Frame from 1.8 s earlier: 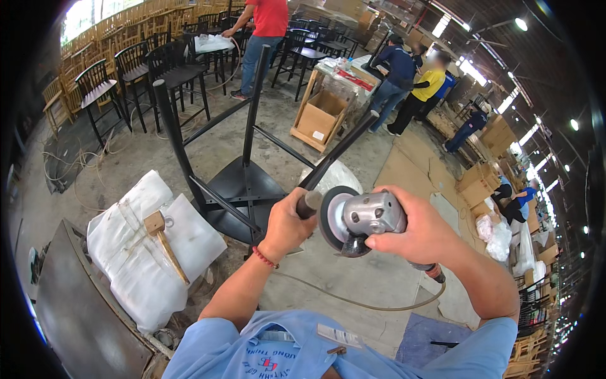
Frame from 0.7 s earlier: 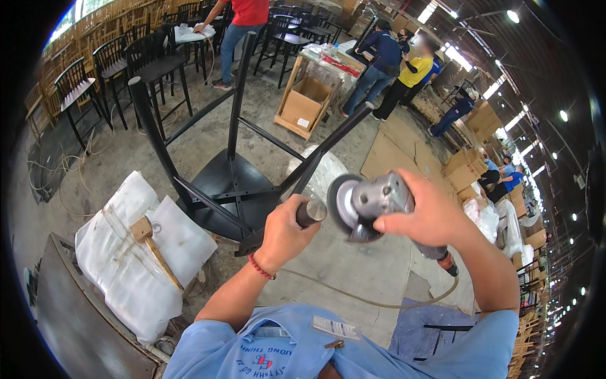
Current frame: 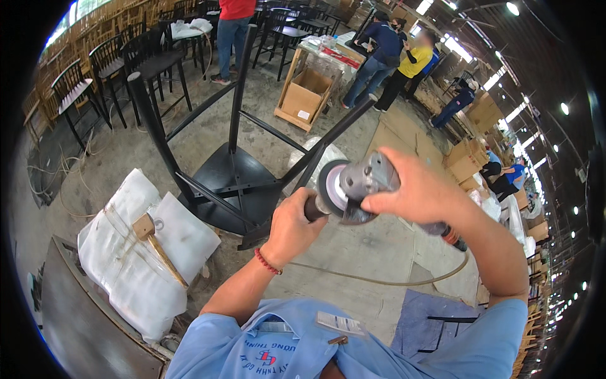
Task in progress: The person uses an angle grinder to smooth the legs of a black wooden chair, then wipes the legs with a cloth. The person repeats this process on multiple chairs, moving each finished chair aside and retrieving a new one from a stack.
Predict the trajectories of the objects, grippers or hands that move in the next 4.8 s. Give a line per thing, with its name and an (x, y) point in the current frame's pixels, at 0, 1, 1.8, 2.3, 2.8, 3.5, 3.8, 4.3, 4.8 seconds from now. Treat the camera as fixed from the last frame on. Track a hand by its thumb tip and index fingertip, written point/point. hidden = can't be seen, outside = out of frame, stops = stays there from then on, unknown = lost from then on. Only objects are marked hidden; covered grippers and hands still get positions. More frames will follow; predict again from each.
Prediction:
angle grinder: (367, 186) (373, 208) (391, 176) (425, 125) (393, 105) (395, 89) (387, 93) (398, 94) (390, 95)
black wooden chair: (233, 186) (235, 186) (249, 174) (284, 161) (294, 142) (293, 135) (291, 136) (293, 135) (296, 138)
left hand: (325, 217)/(315, 199) (322, 218)/(311, 198) (302, 222)/(289, 206) (350, 154)/(342, 142) (364, 119)/(356, 112) stops
right hand: (371, 208)/(375, 166) (378, 222)/(381, 181) (393, 194)/(393, 165) (425, 130)/(421, 119) (398, 112)/(392, 98) (396, 95)/(394, 85) (393, 99)/(388, 88) (401, 101)/(398, 91) (399, 100)/(390, 88)

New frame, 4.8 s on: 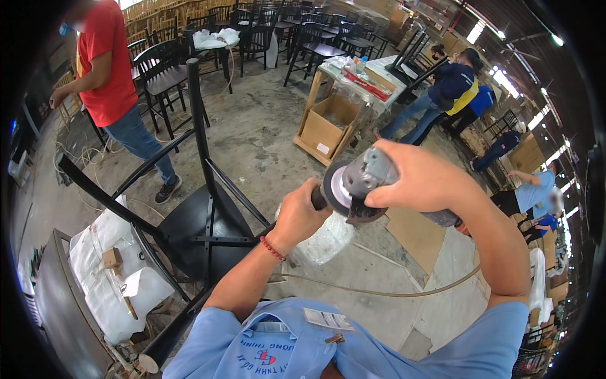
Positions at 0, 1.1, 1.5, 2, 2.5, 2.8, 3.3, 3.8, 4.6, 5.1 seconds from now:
angle grinder: (367, 180) (224, 51) (237, 41) (227, 39) (223, 48) (226, 48) (240, 50) (431, 193) (413, 320) (62, 159)
black wooden chair: (208, 233) (171, 214) (170, 210) (170, 215) (169, 215) (169, 217) (172, 219) (200, 229) (169, 261) (145, 247)
left hand: (330, 204)/(323, 189) (209, 77)/(203, 78) (212, 78)/(207, 80) (212, 80)/(207, 81) (209, 79)/(205, 79) (211, 81)/(207, 81) (213, 80)/(208, 82) (190, 69)/(176, 74) (76, 177)/(71, 169) (102, 153)/(103, 152)
right hand: (376, 197)/(376, 163) (207, 56)/(215, 51) (218, 43)/(225, 41) (208, 44)/(219, 39) (207, 54)/(219, 47) (211, 53)/(222, 46) (226, 55)/(238, 48) (441, 174)/(432, 169) (419, 329)/(421, 281) (54, 164)/(67, 145)

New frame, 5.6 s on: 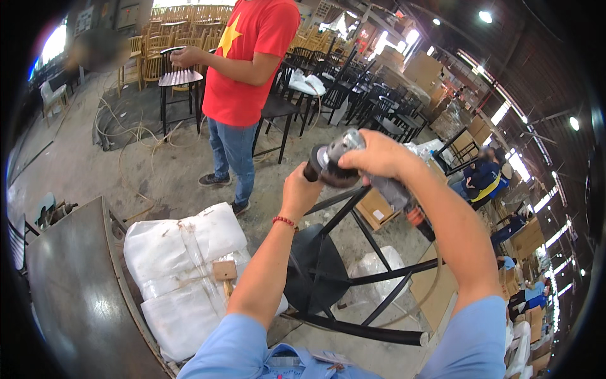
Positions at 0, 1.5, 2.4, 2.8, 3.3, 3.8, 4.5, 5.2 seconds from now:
angle grinder: (355, 165) (366, 158) (384, 182) (490, 301) (372, 378) (259, 340) (181, 283) (209, 316)
rolled white cloth: hidden hidden hidden hidden outside outside outside (264, 378)
left hand: (322, 176)/(315, 169) (321, 178)/(315, 174) (320, 181)/(312, 179) (301, 170)/(293, 168) (293, 322)/(286, 312) outside outside (258, 378)/(253, 366)
right hand: (344, 163)/(350, 155) (352, 158)/(357, 148) (374, 181)/(377, 168) (493, 291)/(495, 281) outside/(364, 372) (258, 333)/(257, 314) (182, 289)/(194, 262) (281, 367)/(271, 355)

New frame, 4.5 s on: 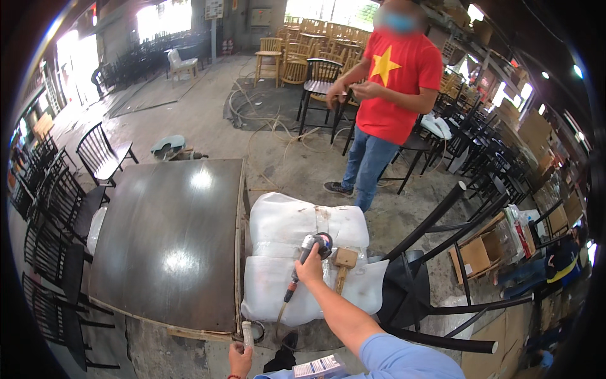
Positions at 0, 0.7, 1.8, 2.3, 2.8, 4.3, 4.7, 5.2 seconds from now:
angle grinder: (312, 251) (305, 104) stops
black wooden chair: (409, 289) (409, 289) (417, 292) (419, 292) (420, 291) (440, 297) (437, 293) (434, 293)
rolled white cloth: (248, 336) (344, 355) (517, 342) (515, 345) (519, 334) (544, 291) (541, 289) (515, 179)
left hand: (250, 344)/(242, 342) (330, 358)/(331, 346) (479, 352)/(478, 339) (475, 354)/(476, 342) (476, 355)/(476, 344) (460, 364)/(466, 356) (465, 366)/(468, 359) (469, 364)/(468, 358)
right hand: (298, 260)/(321, 242) (357, 354)/(356, 340) (497, 348)/(501, 340) (498, 347)/(502, 339) (500, 342)/(503, 335) (538, 292)/(540, 291) (536, 288)/(538, 290) (512, 182)/(512, 180)

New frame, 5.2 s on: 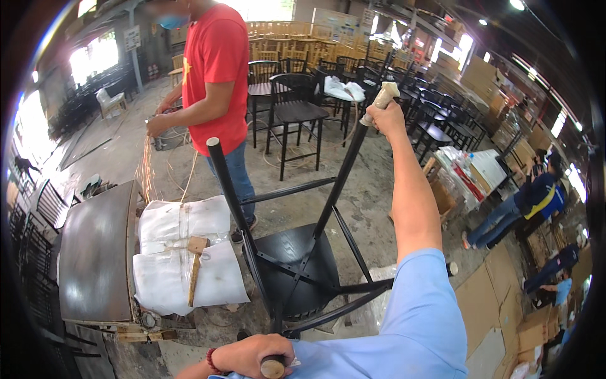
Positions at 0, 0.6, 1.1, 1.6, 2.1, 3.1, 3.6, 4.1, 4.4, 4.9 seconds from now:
rolled white cloth: (380, 102) (373, 101) (216, 103) (202, 114) (212, 108) (145, 318) (134, 318) (142, 325) (147, 332) hidden
left hand: (292, 374)/(285, 365) (295, 376)/(287, 366) (299, 374)/(291, 368) (298, 375)/(291, 367) (299, 374)/(292, 364) (162, 325)/(159, 324) (149, 323)/(144, 328) (153, 323)/(140, 333) (264, 363)/(253, 359) (377, 276)/(376, 266)
right hand: (367, 107)/(374, 106) (365, 107)/(371, 103) (209, 121)/(214, 113) (198, 130)/(203, 120) (213, 122)/(218, 109) (351, 322)/(356, 314) (324, 374)/(326, 370) outside outside outside

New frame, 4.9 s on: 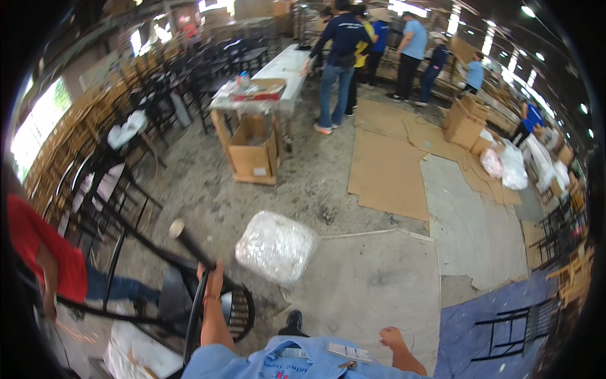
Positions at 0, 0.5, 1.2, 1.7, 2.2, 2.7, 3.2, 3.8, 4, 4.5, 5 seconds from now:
black wooden chair: (189, 301) (194, 305) (432, 247) (459, 198) (443, 170) (462, 180) (481, 199) hidden hidden hidden hidden
black wooden chair: (526, 325) (526, 325) (526, 325) (526, 325) (526, 325) (526, 325) (526, 325) (526, 325) (525, 335) (521, 332) (507, 353)
left hand: (219, 261)/(211, 254) (113, 276)/(107, 270) (484, 157)/(467, 132) (376, 126)/(378, 130) (403, 167)/(404, 175) (447, 221)/(442, 228) (498, 275)/(494, 276) (550, 316)/(549, 314) (556, 311)/(558, 302) (559, 299)/(558, 296) (550, 338)/(551, 332)
right hand: (379, 332)/(379, 331) (384, 321)/(386, 324) (462, 261)/(450, 259) (510, 216)/(508, 217) (435, 168)/(433, 162) (466, 215)/(464, 209) (468, 360)/(463, 363) outside outside outside outside

